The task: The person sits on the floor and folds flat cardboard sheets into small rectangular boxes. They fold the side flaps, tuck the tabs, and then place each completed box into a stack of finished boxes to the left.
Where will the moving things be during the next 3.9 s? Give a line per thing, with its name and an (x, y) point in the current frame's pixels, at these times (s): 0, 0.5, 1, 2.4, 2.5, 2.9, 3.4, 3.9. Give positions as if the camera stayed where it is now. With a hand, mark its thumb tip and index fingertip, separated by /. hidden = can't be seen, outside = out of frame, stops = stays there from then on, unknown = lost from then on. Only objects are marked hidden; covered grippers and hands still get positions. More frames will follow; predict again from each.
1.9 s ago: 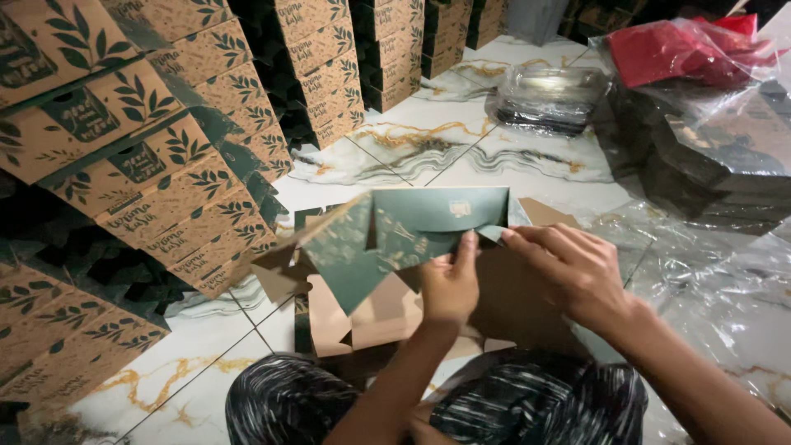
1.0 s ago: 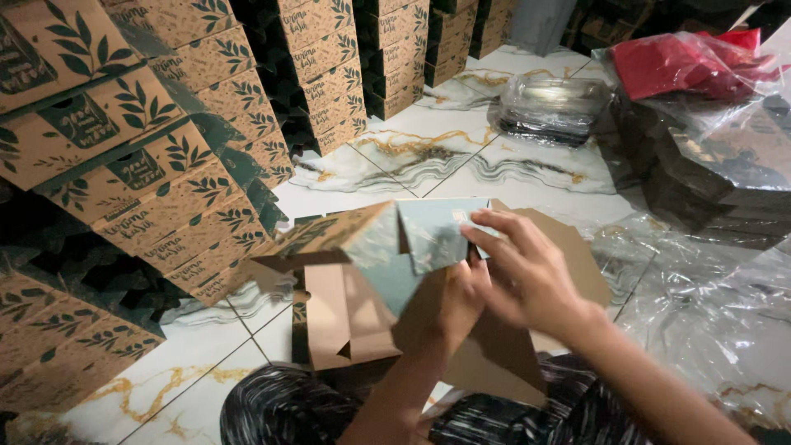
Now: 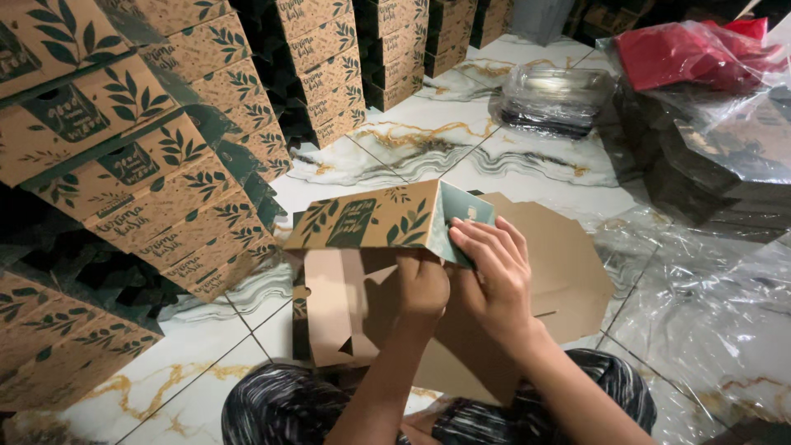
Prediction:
kraft and green leaf-print cardboard box: (395, 241) (403, 238) (360, 225) (387, 261) (388, 260) (389, 265) (385, 264) (380, 261)
left hand: (431, 243)/(434, 231) (433, 230)/(436, 209) (447, 274)/(450, 257) (430, 232)/(433, 231) (433, 235)/(437, 231) (436, 237)/(442, 236) (432, 243)/(439, 240) (429, 235)/(437, 237)
right hand: (462, 263)/(455, 229) (467, 246)/(466, 211) (519, 211)/(524, 186) (482, 268)/(463, 246) (479, 266)/(460, 244) (466, 258)/(455, 242) (459, 258)/(453, 246) (443, 254)/(442, 226)

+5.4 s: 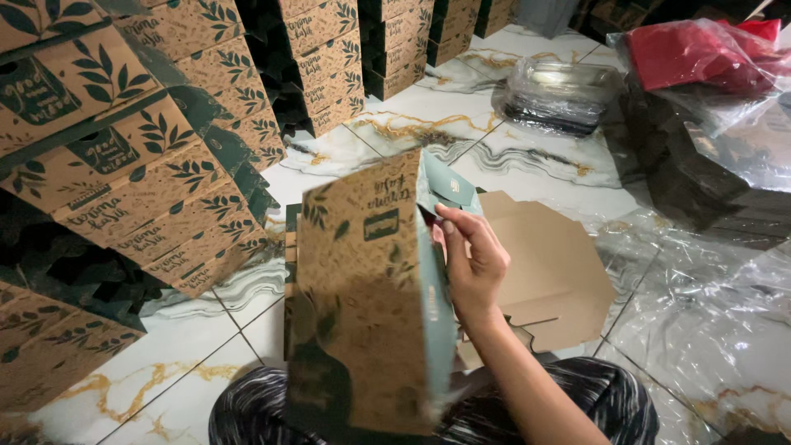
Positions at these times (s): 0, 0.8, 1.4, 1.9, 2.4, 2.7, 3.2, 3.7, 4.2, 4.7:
kraft and green leaf-print cardboard box: (377, 284) (407, 245) (436, 254) (416, 245) (326, 99) (292, 120) (277, 137) (304, 161) stops
kraft and green leaf-print cardboard box: (519, 278) (519, 278) (519, 278) (519, 278) (390, 209) (396, 206) (418, 212) (498, 253) (510, 248) (489, 257)
left hand: (401, 230)/(415, 218) (497, 299)/(494, 295) (389, 268)/(367, 247) (385, 262)/(375, 247) (323, 230)/(283, 227) (355, 249)/(324, 231) (380, 248)/(350, 235) (388, 280)/(365, 292) (408, 281)/(384, 264) (423, 256)/(430, 233)
right hand: (449, 224)/(445, 211) (460, 239)/(450, 232) (517, 219)/(504, 213) (466, 261)/(459, 255) (388, 111)/(391, 113) (337, 124)/(342, 128) (314, 142)/(334, 126) (527, 216)/(530, 207) (474, 222)/(475, 189) (489, 202)/(499, 168)

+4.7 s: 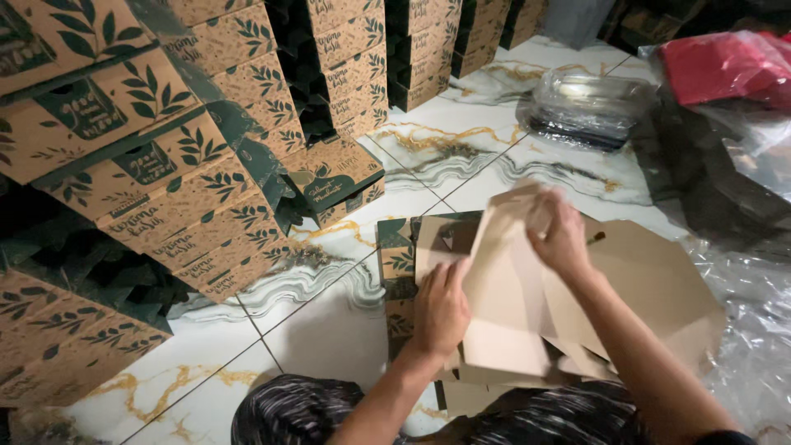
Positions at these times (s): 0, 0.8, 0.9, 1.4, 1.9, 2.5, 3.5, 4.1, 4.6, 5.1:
kraft and green leaf-print cardboard box: (531, 290) (439, 338) (455, 325) (493, 259) (491, 255) (461, 257) (441, 247) (453, 270) (429, 262) (443, 303)
left hand: (456, 282)/(463, 257) (562, 217)/(552, 201) (532, 217)/(527, 202) (460, 224)/(469, 224) (464, 232)/(467, 225) (391, 231)/(411, 220) (452, 232)/(455, 230) (485, 244)/(488, 241) (467, 242)/(481, 244) (448, 257)/(457, 261)
right hand: (528, 223)/(540, 186) (471, 247)/(483, 242) (479, 235)/(484, 222) (492, 248)/(480, 219) (494, 247)/(493, 217) (563, 242)/(569, 211) (523, 258)/(507, 239) (521, 258)/(516, 238) (588, 218)/(578, 191) (502, 315)/(494, 255)

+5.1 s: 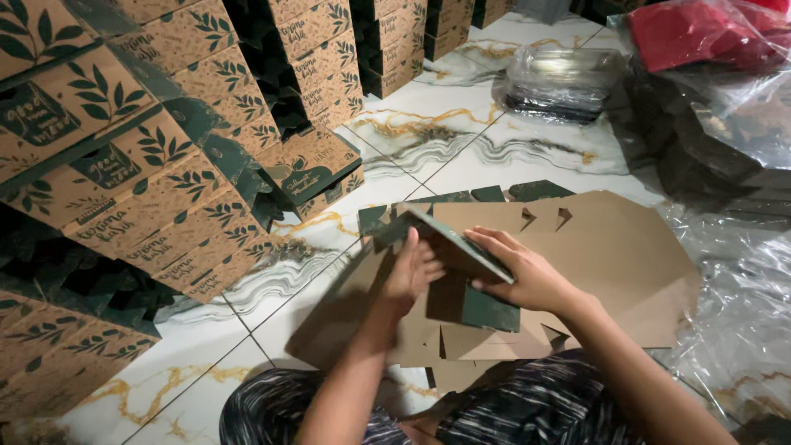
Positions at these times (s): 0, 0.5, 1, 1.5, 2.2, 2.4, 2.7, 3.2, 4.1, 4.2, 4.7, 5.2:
kraft and green leaf-print cardboard box: (414, 278) (429, 262) (435, 268) (427, 277) (437, 276) (423, 271) (424, 276) (403, 289) (420, 275) (416, 275) (313, 137) (294, 140)
left hand: (424, 236)/(435, 240) (459, 220)/(464, 218) (473, 242)/(475, 239) (483, 256)/(488, 256) (500, 247)/(505, 251) (445, 231)/(461, 228) (420, 256)/(441, 250) (404, 264)/(431, 257) (406, 278)/(355, 255) (392, 278)/(372, 269) (267, 188)/(256, 181) (293, 211)/(296, 206)
right hand: (475, 287)/(465, 229) (529, 294)/(524, 275) (543, 288)/(533, 259) (520, 278)/(514, 256) (412, 233)/(410, 226) (442, 239)/(438, 220) (465, 251)/(456, 231) (459, 264)/(458, 226) (475, 266)/(477, 253) (464, 277)/(464, 270) (357, 119)/(357, 117) (319, 109)/(335, 108)

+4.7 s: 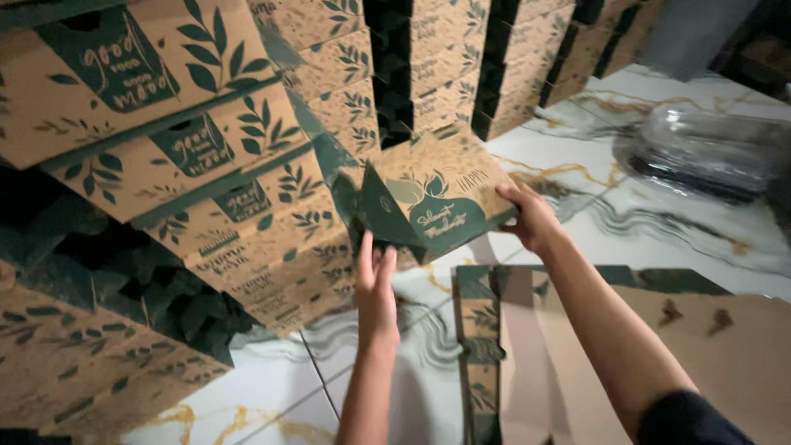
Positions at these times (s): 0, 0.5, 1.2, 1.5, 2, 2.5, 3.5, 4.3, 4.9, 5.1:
kraft and green leaf-print cardboard box: (435, 192) (403, 186) (408, 191) stops
kraft and green leaf-print cardboard box: (643, 365) (643, 365) (725, 433) (741, 440) outside outside outside (594, 432) (605, 401) (584, 393)
left hand: (388, 254)/(369, 238) (401, 277)/(401, 267) (544, 396)/(518, 375) (558, 399)/(531, 376) (602, 412)/(615, 403) outside (662, 384)/(659, 411) (692, 411)/(657, 366) (608, 369)/(608, 347) (611, 384)/(626, 366)
right hand: (502, 183)/(496, 178) (448, 161)/(461, 160) (633, 333)/(637, 284) (660, 336)/(660, 322) outside outside outside outside outside/(702, 413) (688, 438)/(686, 408)

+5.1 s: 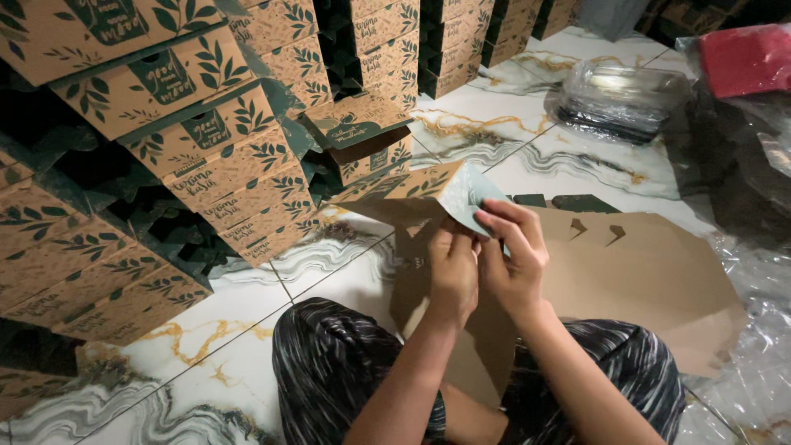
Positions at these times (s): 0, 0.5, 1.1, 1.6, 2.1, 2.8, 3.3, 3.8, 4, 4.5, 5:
kraft and green leaf-print cardboard box: (445, 222) (441, 216) (464, 202) (435, 225) (434, 223) (440, 229) (443, 240) (440, 209) (437, 201) (438, 259) (451, 254)
left hand: (468, 223)/(476, 210) (470, 219)/(478, 216) (546, 210)/(555, 193) (478, 305)/(479, 289) (489, 205)/(490, 207) (478, 213)/(495, 208) (494, 226)/(509, 216) (508, 207)/(501, 199) (509, 211)/(501, 193) (487, 247)/(482, 231) (483, 245)/(478, 230)
right hand: (493, 232)/(485, 210) (502, 230)/(496, 205) (532, 220)/(542, 203) (510, 249)/(514, 212) (528, 239)/(528, 221) (516, 249)/(513, 232) (470, 243)/(469, 186) (521, 181)/(517, 171) (536, 187)/(536, 179) (524, 202)/(522, 192) (532, 220)/(536, 202)

